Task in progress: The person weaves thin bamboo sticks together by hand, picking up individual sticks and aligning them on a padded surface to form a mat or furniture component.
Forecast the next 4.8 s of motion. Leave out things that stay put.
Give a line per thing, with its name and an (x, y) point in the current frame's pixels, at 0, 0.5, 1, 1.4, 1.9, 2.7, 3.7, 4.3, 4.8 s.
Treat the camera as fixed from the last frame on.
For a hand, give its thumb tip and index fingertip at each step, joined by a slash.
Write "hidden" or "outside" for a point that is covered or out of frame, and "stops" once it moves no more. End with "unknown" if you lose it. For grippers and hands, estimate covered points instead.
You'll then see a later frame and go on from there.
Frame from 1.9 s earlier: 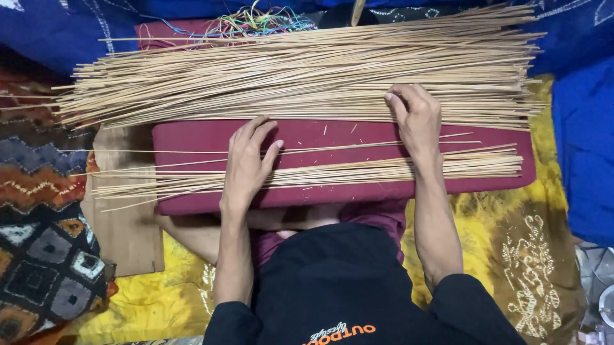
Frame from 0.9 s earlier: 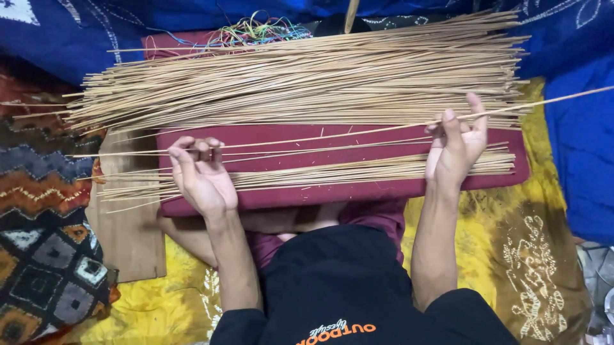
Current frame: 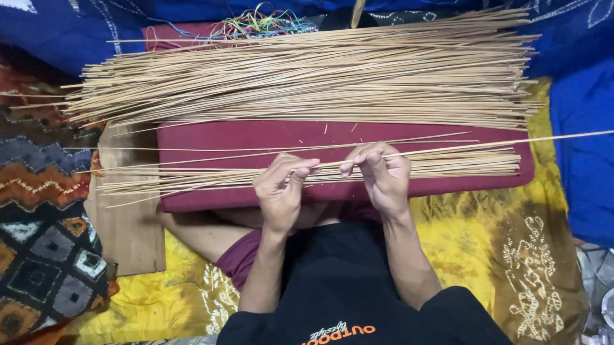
thin bamboo stick: (489, 145) (487, 149) (487, 163) (487, 159) (486, 157) (485, 159) stops
left hand: (310, 167)/(318, 162) (300, 163)/(304, 165) (277, 164)/(298, 183) (295, 176)/(303, 171) (306, 170)/(315, 175) (294, 169)/(295, 167) (306, 173)/(306, 174) (314, 182)/(312, 185) (300, 167)/(294, 144)
right hand: (374, 153)/(358, 163) (383, 156)/(364, 166) (367, 169)/(350, 176) (377, 162)/(359, 172) (378, 159)/(361, 171) (375, 160)/(359, 171) (368, 165)/(350, 172) (375, 157)/(353, 166) (378, 155)/(356, 162)

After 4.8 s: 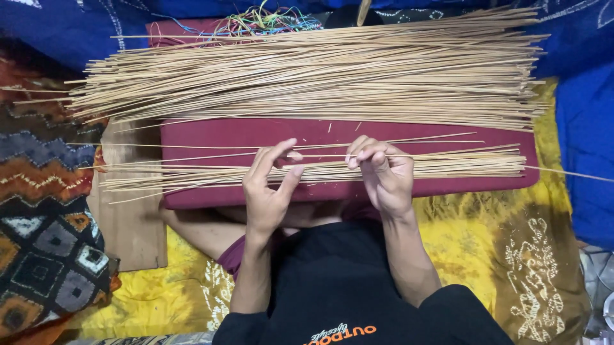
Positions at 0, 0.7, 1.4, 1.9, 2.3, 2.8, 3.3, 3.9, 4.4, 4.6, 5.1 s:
thin bamboo stick: (489, 162) (487, 148) (488, 141) (487, 153) (486, 166) (486, 158) (487, 143) (484, 130) (479, 151) (475, 140) (460, 151)
left hand: (302, 164)/(295, 142) (306, 168)/(312, 157) (316, 160)/(326, 163) (303, 161)/(303, 160) (300, 160)/(299, 164) (321, 174)/(319, 175) (296, 166)/(313, 164) (316, 172)/(324, 163) (302, 167)/(321, 163) (314, 172)/(328, 168) (319, 167)/(329, 167)
right hand: (380, 153)/(358, 161) (375, 148)/(356, 159) (375, 150)/(357, 160) (370, 155)/(354, 164) (363, 163)/(347, 170) (369, 159)/(351, 168) (371, 154)/(351, 166) (373, 146)/(355, 159) (352, 159)/(339, 165) (346, 163)/(335, 170) (339, 168)/(335, 170)

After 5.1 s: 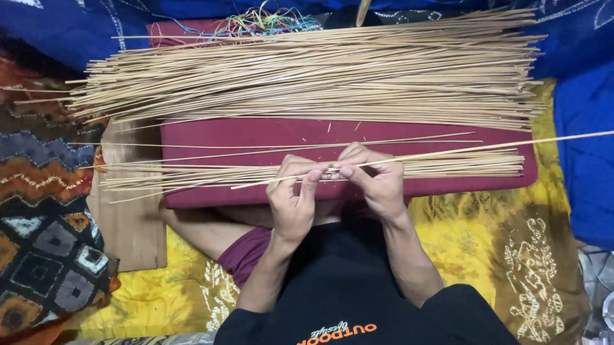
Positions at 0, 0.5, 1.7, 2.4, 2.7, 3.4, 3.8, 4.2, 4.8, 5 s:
thin bamboo stick: (460, 150) (452, 152) (419, 155) (389, 165) (388, 162) (355, 163) (335, 167) (336, 170) (316, 175) (312, 172)
left hand: (319, 167)/(329, 167) (299, 169)/(316, 169) (307, 165)/(288, 168) (293, 164)/(281, 169) (275, 165)/(265, 170) (297, 166)/(286, 171) (300, 164)/(284, 166) (285, 165)/(273, 167) (311, 169)/(295, 170) (298, 168)/(288, 170)
right hand: (340, 168)/(336, 170) (342, 176)/(332, 168) (355, 160)/(346, 167) (347, 171)/(341, 170) (357, 162)/(343, 165) (378, 151)/(349, 163) (354, 164)/(345, 166) (352, 169)/(343, 168) (353, 165)/(349, 174) (350, 164)/(346, 177)

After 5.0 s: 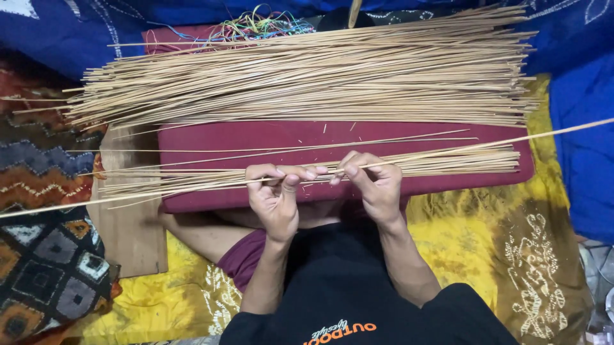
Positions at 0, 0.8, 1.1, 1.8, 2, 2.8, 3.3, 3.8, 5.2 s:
thin bamboo stick: (307, 174) (297, 169) (287, 184) (290, 183) (266, 173) (280, 173) (260, 177) (259, 172) (253, 164)
left hand: (293, 171)/(283, 173) (284, 168)/(268, 168) (308, 174)/(294, 175) (313, 174)/(303, 178) (280, 166)/(272, 169) (281, 169)/(274, 170) (276, 168)/(271, 170) (263, 166)/(259, 167) (252, 158)/(246, 158)
right hand: (345, 166)/(341, 179) (347, 163)/(341, 164) (370, 149)/(351, 169) (374, 148)/(358, 166) (352, 161)/(340, 165) (342, 175)/(333, 174) (356, 159)/(345, 150) (335, 168)/(333, 169) (375, 156)/(368, 131)

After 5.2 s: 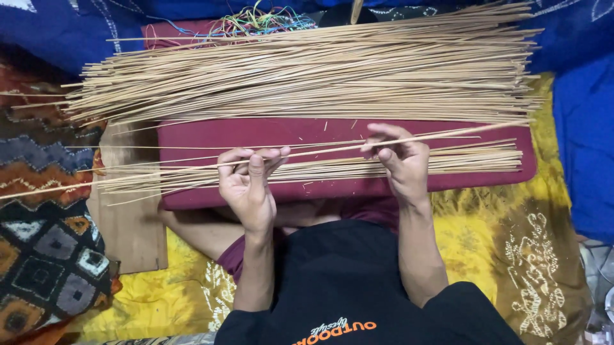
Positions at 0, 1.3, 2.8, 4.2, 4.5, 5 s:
thin bamboo stick: (254, 160) (241, 172) (220, 178) (197, 175) (193, 176) (194, 183)
left hand: (254, 154)/(247, 154) (284, 164)/(276, 165) (299, 164)/(284, 160) (277, 161)/(269, 164) (275, 163)/(265, 167) (289, 166)/(278, 170)
right hand: (378, 153)/(371, 128) (354, 162)/(343, 165) (353, 162)/(346, 165) (361, 167)/(346, 163) (373, 163)/(360, 161) (370, 159)/(366, 162)

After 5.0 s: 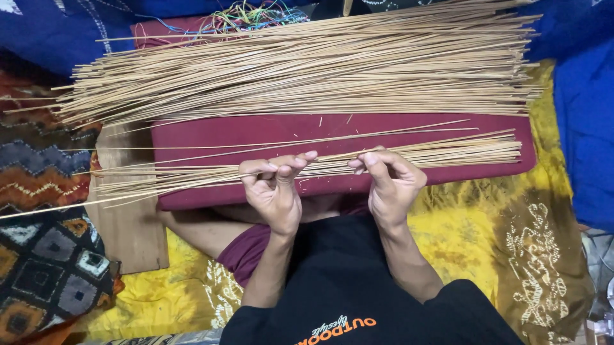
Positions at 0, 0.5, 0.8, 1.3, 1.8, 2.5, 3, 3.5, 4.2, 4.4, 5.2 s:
thin bamboo stick: (187, 185) (187, 180) (189, 178) (190, 178) (192, 173) (190, 175) (192, 174) (192, 180) (193, 189) (192, 188) (189, 172)
left hand: (282, 165)/(272, 169) (278, 164)/(268, 168) (281, 163)/(271, 165) (282, 165)/(272, 166) (277, 162)/(267, 163) (281, 163)/(270, 165) (274, 162)/(266, 163) (282, 164)/(270, 167) (293, 171)/(282, 175) (291, 171)/(282, 174) (292, 159)/(283, 160)
right hand: (365, 156)/(361, 159) (377, 162)/(374, 140) (372, 154)/(364, 151) (387, 160)/(370, 162) (380, 166)/(366, 159) (375, 161)/(366, 157) (365, 159)/(358, 159) (387, 157)/(384, 154) (388, 157)/(391, 157) (387, 157)/(391, 160) (375, 151)/(368, 154)

